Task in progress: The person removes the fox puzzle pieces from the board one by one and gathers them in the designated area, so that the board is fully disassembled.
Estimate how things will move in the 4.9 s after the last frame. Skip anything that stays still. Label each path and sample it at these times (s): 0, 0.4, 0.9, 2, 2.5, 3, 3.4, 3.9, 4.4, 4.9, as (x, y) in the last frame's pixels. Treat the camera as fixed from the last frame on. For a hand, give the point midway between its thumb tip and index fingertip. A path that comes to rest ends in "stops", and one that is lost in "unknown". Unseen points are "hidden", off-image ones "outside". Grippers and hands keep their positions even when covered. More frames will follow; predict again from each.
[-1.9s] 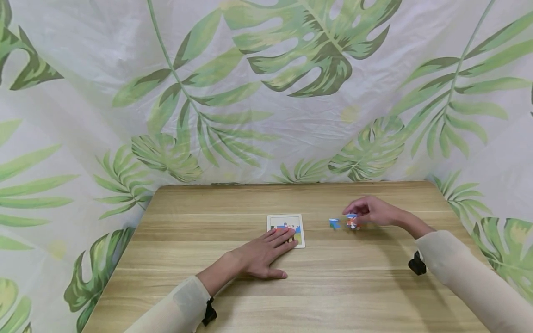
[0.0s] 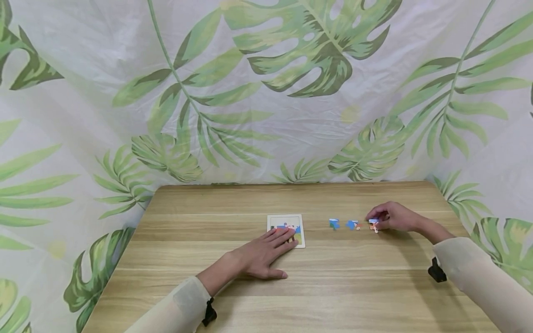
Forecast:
right hand: (359, 223) (359, 224) (355, 218) (308, 213) (289, 216) (276, 221) (273, 224) (270, 226) stops

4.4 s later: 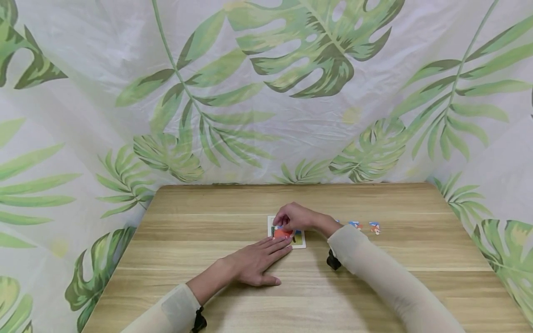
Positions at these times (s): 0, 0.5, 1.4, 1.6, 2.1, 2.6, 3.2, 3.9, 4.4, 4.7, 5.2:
dark green and orange puzzle piece: (277, 231) (277, 231) (277, 231) (277, 231) (278, 230) (283, 228) (294, 227) (318, 232) (330, 235) (336, 237) (338, 239)
right hand: (270, 226) (268, 228) (268, 228) (268, 228) (267, 225) (271, 224) (283, 222) (305, 227) (318, 231) (324, 233) (327, 235)

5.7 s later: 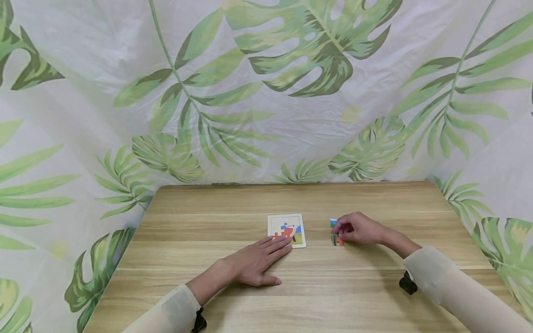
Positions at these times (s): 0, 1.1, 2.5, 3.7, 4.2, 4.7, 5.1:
right hand: (326, 235) (311, 228) (281, 225) stops

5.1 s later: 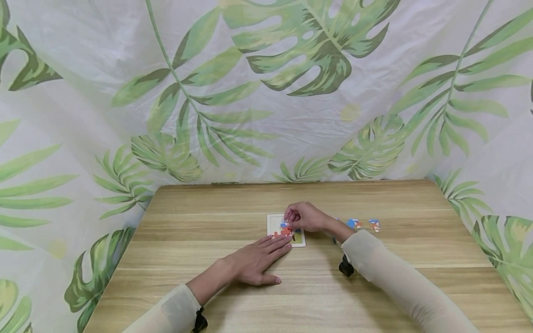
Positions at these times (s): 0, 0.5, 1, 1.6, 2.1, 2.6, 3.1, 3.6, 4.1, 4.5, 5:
orange and blue center puzzle piece: (286, 228) (287, 226) (290, 224) (301, 222) (314, 224) (329, 227) (348, 231) (356, 236) (359, 238) stops
right hand: (278, 223) (278, 221) (281, 218) (292, 216) (305, 218) (321, 222) (338, 225) (347, 229) stops

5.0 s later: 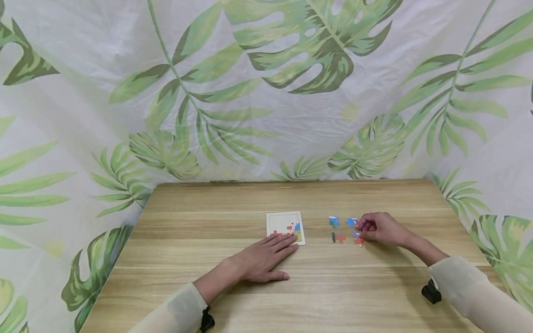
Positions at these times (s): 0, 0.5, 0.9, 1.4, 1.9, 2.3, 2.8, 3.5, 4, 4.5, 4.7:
right hand: (348, 232) (338, 225) (323, 221) (304, 218) (290, 218) (286, 221) stops

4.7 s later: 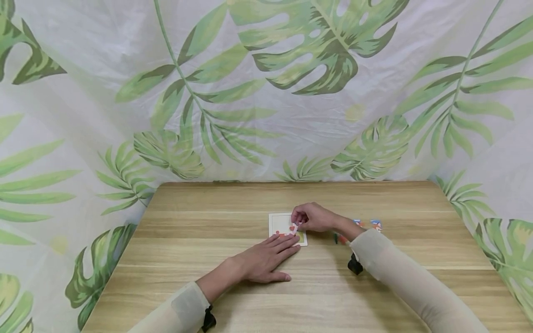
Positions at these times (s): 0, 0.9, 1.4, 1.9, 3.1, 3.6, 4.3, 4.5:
white, orange and blue edge puzzle piece: (296, 228) (297, 223) (303, 222) (318, 226) (351, 233) (364, 237) (378, 240) (379, 241)
right hand: (287, 225) (288, 220) (294, 219) (306, 222) (338, 230) (351, 233) (364, 236) (364, 237)

